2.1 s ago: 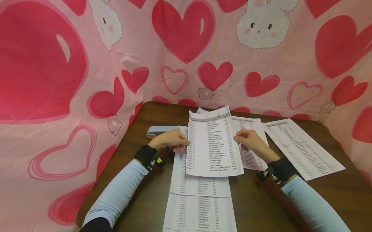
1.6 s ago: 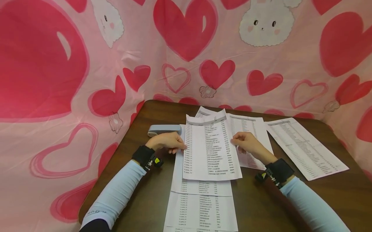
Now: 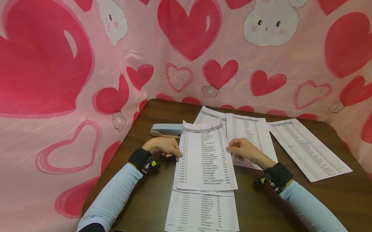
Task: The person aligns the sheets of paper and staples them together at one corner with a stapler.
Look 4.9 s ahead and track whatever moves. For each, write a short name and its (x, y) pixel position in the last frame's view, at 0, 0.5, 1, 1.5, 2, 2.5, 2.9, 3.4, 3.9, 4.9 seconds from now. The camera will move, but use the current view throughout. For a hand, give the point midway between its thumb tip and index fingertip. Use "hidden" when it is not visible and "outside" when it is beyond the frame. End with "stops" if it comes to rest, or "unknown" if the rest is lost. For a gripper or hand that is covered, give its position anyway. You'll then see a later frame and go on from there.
printed sheet with bold text: (205, 157) (204, 158) (204, 160) (206, 158) (208, 166) (207, 170) stops
left hand: (176, 160) (175, 158) (176, 155) (180, 154) (178, 162) (178, 162) (188, 156) (196, 145) (208, 136) (237, 128)
right hand: (225, 151) (226, 155) (227, 157) (227, 155) (229, 163) (231, 167) (234, 161) (238, 147) (244, 140) (269, 135)

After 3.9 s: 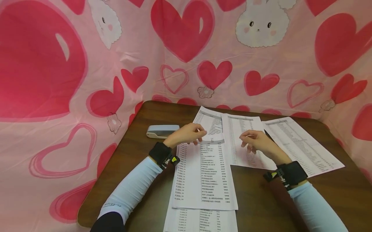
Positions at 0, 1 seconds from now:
left hand: (204, 136) (232, 127)
right hand: (239, 139) (264, 134)

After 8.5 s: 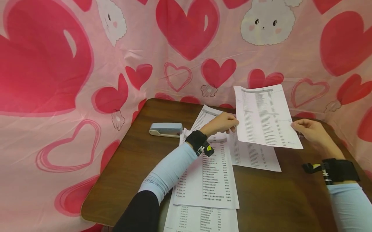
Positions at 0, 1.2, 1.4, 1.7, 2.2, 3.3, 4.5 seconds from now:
printed sheet with pen marks: (265, 117) (234, 117) (231, 117) (225, 121) (219, 128) (210, 149) (208, 161)
left hand: (235, 126) (205, 125) (201, 126) (196, 132) (189, 142) (178, 165) (176, 175)
right hand: (290, 126) (260, 125) (257, 126) (251, 129) (244, 139) (235, 158) (232, 169)

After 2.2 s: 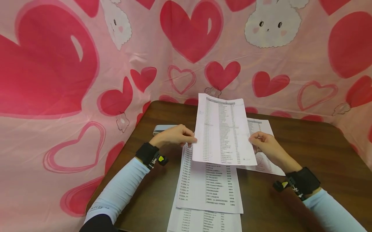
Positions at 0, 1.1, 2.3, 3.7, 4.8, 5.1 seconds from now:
printed sheet with pen marks: (223, 131) (213, 152) (211, 163) (210, 165) stops
left hand: (192, 144) (181, 167) (179, 177) (190, 161) (207, 137) (215, 132)
right hand: (248, 142) (239, 161) (236, 172) (234, 169) (241, 147) (245, 142)

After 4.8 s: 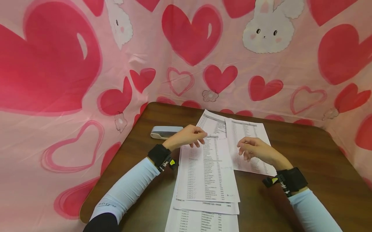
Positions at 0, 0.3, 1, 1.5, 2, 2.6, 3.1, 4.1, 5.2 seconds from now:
printed sheet with narrow columns: (249, 139) (249, 139) (249, 139) (249, 139) (249, 139) (249, 139) (255, 144) (260, 136) hidden
left hand: (205, 137) (213, 132) (224, 125) (225, 122) (225, 123) (223, 124) (224, 130) (230, 123) unknown
right hand: (238, 147) (242, 142) (251, 137) (259, 135) (264, 133) (269, 137) (268, 139) (274, 130) unknown

